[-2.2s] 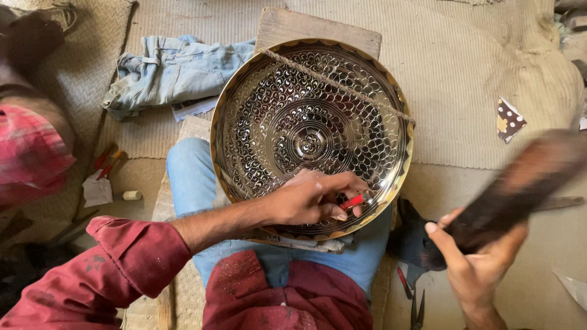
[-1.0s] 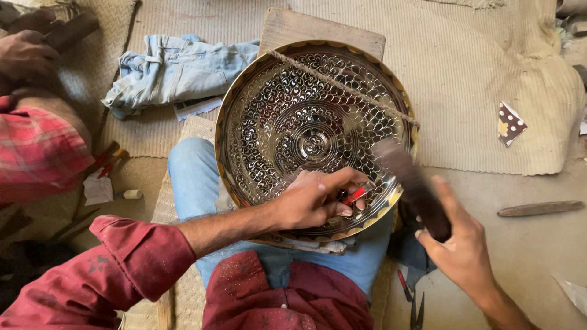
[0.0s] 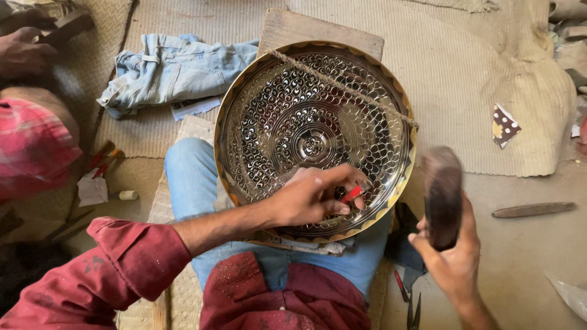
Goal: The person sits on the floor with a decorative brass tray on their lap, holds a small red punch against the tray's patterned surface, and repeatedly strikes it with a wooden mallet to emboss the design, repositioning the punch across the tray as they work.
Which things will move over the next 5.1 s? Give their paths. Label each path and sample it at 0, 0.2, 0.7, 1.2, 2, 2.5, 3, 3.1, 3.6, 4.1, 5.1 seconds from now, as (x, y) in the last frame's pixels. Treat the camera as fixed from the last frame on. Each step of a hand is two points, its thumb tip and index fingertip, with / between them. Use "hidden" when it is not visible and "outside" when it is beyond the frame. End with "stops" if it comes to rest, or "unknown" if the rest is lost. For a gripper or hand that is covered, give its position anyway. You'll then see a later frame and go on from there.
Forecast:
small red punch: (353, 193) (354, 192) (359, 211) (359, 212) (359, 214) (360, 213) (361, 201) (362, 207) stops
dark wooden mallet: (442, 200) (441, 240) (501, 306) (407, 238) (416, 241) (442, 241) (427, 232) (463, 246) (468, 238) (423, 219) (438, 220)
left hand: (353, 210)/(369, 179) (347, 212)/(363, 179) (346, 223)/(379, 209) (343, 221)/(374, 209) (343, 223)/(377, 209) (346, 221)/(380, 210) (351, 211)/(383, 193) (345, 215)/(374, 199) (352, 216)/(382, 195) (355, 216)/(383, 196) (346, 208)/(383, 195)
right hand: (412, 236)/(451, 192) (389, 241)/(437, 228) (425, 269)/(473, 271) (416, 265)/(430, 236) (427, 269)/(438, 237) (421, 267)/(447, 235) (414, 266)/(452, 234) (420, 262)/(483, 241) (414, 253)/(472, 227) (423, 250)/(443, 221) (413, 251)/(438, 221)

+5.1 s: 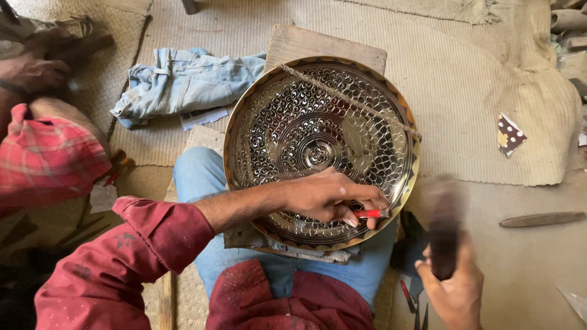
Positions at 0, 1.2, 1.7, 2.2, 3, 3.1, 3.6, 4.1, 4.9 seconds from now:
small red punch: (369, 214) (372, 221) (371, 222) (372, 222) (373, 215) (377, 191) (300, 200) (304, 213) (311, 210)
dark wooden mallet: (444, 229) (418, 254) (452, 263) (428, 257) (421, 240) (433, 241) (422, 223) (391, 211) (404, 207)
left hand: (352, 216)/(388, 203) (357, 231)/(390, 219) (357, 228)/(391, 224) (359, 230)/(393, 223) (366, 227)/(392, 215) (372, 202)/(394, 187) (310, 218)/(298, 182) (310, 226)/(307, 195) (316, 223)/(312, 195)
right hand: (420, 260)/(444, 230) (427, 279)/(442, 256) (425, 280)/(462, 247) (433, 279)/(456, 256) (421, 272)/(445, 246) (407, 269)/(448, 241) (390, 253)/(411, 233) (408, 242)/(387, 185) (430, 231)/(385, 177)

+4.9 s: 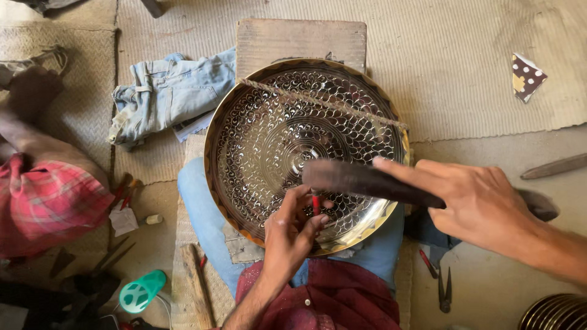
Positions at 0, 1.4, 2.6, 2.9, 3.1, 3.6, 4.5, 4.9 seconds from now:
dark wooden mallet: (408, 187) (406, 187) (403, 193) (389, 171) (387, 171) (403, 194) (385, 170) (397, 162)
right hand: (438, 207)/(384, 159) (432, 206)/(380, 155) (438, 210)/(381, 169) (428, 212)/(396, 144) (425, 211)/(392, 144) (436, 205)/(380, 170) (423, 207)/(389, 139) (420, 190)/(415, 131)

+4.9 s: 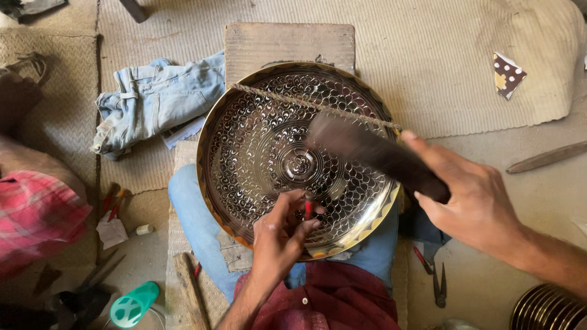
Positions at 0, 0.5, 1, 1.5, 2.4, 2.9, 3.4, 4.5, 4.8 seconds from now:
dark wooden mallet: (390, 161) (378, 178) (399, 196) (380, 175) (390, 187) (386, 181) (399, 198) (396, 169) (388, 170)
right hand: (413, 188)/(407, 130) (416, 211)/(374, 146) (433, 216)/(378, 174) (416, 208)/(379, 146) (419, 211)/(376, 155) (416, 220)/(394, 154) (429, 224)/(387, 174) (416, 212)/(408, 139) (415, 208)/(397, 140)

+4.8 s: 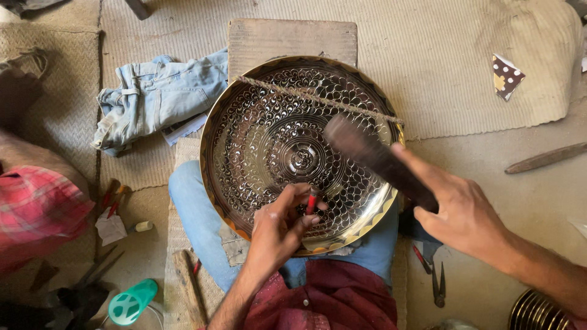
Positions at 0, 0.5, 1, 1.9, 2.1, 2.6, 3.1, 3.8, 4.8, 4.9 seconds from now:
small red punch: (312, 203) (315, 184) (335, 190) (334, 190) (334, 190) (334, 190) (336, 189) (338, 190) (363, 212) (363, 214)
dark wooden mallet: (389, 168) (433, 221) (477, 160) (396, 160) (399, 146) (390, 167) (407, 137) (405, 174) (462, 234) (477, 240)
left hand: (315, 216)/(311, 187) (323, 198)/(313, 171) (336, 206)/(333, 176) (340, 202)/(333, 173) (337, 201)/(333, 175) (335, 199)/(332, 173) (333, 199)/(333, 173) (336, 203)/(338, 173) (358, 227)/(384, 203) (352, 224)/(380, 212)
right hand: (416, 206)/(398, 138) (384, 224)/(407, 211) (436, 202)/(474, 162) (421, 192)/(416, 134) (416, 192)/(403, 125) (426, 194)/(390, 138) (428, 195)/(403, 132) (429, 190)/(406, 132) (412, 257)/(432, 242) (432, 258)/(456, 248)

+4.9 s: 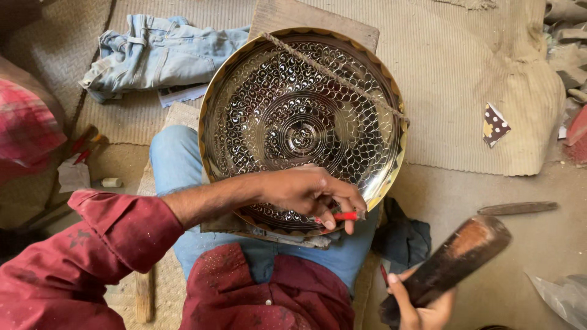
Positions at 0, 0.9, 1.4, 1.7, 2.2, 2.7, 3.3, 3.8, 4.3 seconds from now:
small red punch: (345, 216) (348, 212) (347, 211) (349, 210) (349, 211) (347, 210) (346, 212) (338, 175) (342, 202)
dark wooden mallet: (444, 268) (450, 244) (407, 228) (443, 227) (422, 222) (407, 225) (403, 230) (426, 238) (445, 235)
left hand: (332, 224)/(362, 217) (336, 225)/(363, 209) (338, 225)/(361, 205) (339, 222)/(368, 203) (340, 226)/(368, 205) (341, 227)/(361, 211) (338, 226)/(363, 211) (333, 193)/(349, 165) (332, 222)/(359, 191)
right hand: (398, 278)/(422, 272) (415, 262)/(439, 247) (423, 260)/(432, 222) (412, 257)/(435, 222) (421, 254)/(442, 216) (416, 254)/(432, 214) (415, 254)/(422, 224) (377, 246)/(418, 230) (390, 248)/(416, 242)

